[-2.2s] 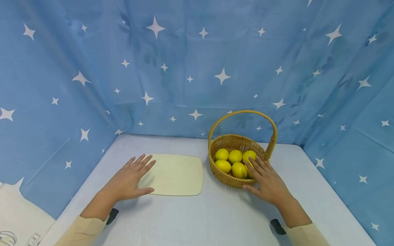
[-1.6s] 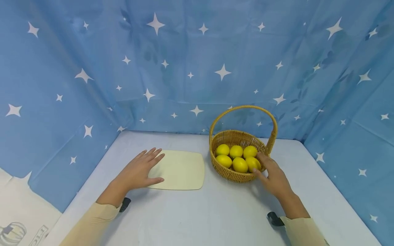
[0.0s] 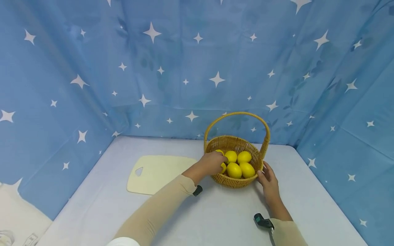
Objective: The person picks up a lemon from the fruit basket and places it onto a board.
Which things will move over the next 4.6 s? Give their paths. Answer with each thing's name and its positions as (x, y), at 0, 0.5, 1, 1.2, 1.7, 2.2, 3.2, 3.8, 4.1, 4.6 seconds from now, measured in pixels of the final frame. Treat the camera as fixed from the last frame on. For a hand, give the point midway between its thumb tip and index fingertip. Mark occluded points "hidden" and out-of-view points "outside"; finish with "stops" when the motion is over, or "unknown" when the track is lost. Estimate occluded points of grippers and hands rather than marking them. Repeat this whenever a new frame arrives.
yellow lemon: (222, 167) (223, 167) (223, 168) (223, 166) (223, 162) (217, 158) (194, 161) (186, 162) stops
left hand: (228, 166) (227, 167) (227, 166) (228, 164) (228, 162) (222, 159) (198, 164) (190, 164) stops

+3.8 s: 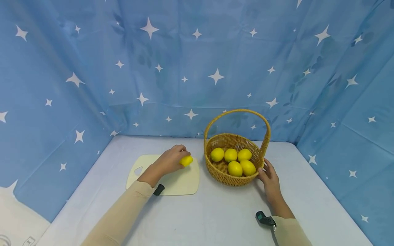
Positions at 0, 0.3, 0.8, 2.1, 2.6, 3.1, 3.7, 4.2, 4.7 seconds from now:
yellow lemon: (217, 154) (217, 154) (217, 154) (217, 154) (217, 154) (217, 154) hidden hidden (224, 160)
left hand: (190, 163) (191, 162) (191, 162) (193, 162) (195, 161) (208, 161) (229, 159) stops

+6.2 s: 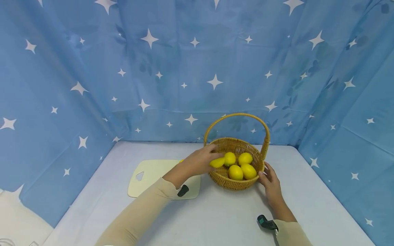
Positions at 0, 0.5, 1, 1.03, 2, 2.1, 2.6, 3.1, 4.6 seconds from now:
yellow lemon: (217, 162) (199, 162) (188, 163) (187, 164) (168, 163) (167, 165) (166, 165) (164, 165) (162, 165)
left hand: (223, 165) (206, 165) (193, 166) (192, 166) (172, 165) (171, 166) (169, 165) (168, 166) (222, 175)

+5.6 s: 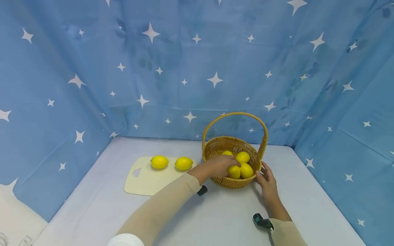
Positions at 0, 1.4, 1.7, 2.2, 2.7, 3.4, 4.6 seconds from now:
yellow lemon: (234, 172) (232, 172) (231, 172) (230, 169) (226, 166) (218, 161) (182, 157)
left hand: (238, 172) (237, 173) (235, 173) (236, 171) (232, 166) (224, 163) (187, 159)

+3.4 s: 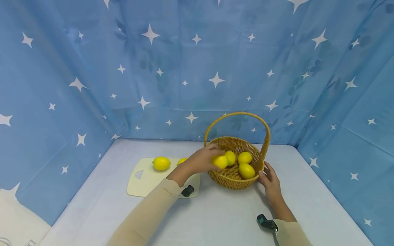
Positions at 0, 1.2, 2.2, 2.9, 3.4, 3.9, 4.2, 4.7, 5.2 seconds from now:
yellow lemon: (220, 162) (184, 158) (154, 153) (142, 161) stops
left hand: (226, 163) (189, 160) (158, 154) (146, 162) (146, 164) (147, 163) (149, 161) (169, 157) (206, 167)

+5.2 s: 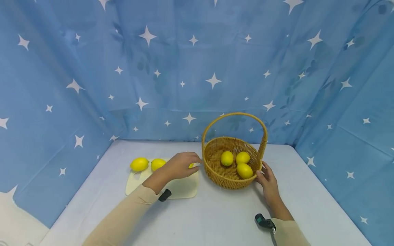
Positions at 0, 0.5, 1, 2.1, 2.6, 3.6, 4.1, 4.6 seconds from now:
yellow lemon: (244, 171) (244, 171) (244, 171) (246, 173) (244, 172) (239, 173) (238, 172) (236, 169)
left hand: (204, 167) (228, 172) (246, 173) (250, 176) (247, 172) (243, 172) stops

